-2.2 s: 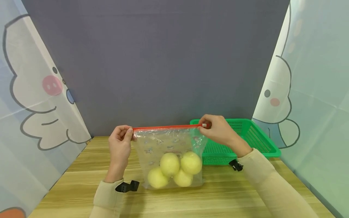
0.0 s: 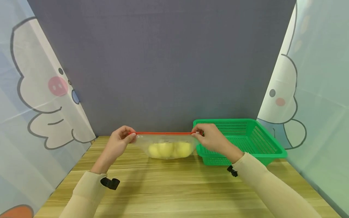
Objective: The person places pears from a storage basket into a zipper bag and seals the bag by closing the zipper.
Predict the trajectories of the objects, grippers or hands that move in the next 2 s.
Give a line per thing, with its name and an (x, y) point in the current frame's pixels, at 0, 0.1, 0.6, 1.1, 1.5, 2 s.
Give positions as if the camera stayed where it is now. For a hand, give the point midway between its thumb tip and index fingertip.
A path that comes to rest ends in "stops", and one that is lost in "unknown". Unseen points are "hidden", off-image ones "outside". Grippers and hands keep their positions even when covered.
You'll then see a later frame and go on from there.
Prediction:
clear zipper bag of pears: (167, 146) (168, 150) (169, 158) (169, 165) (169, 166) (170, 157)
left hand: (132, 136) (132, 141) (135, 163) (141, 185) (146, 185) (154, 170)
right hand: (192, 138) (192, 143) (195, 164) (193, 187) (189, 189) (191, 174)

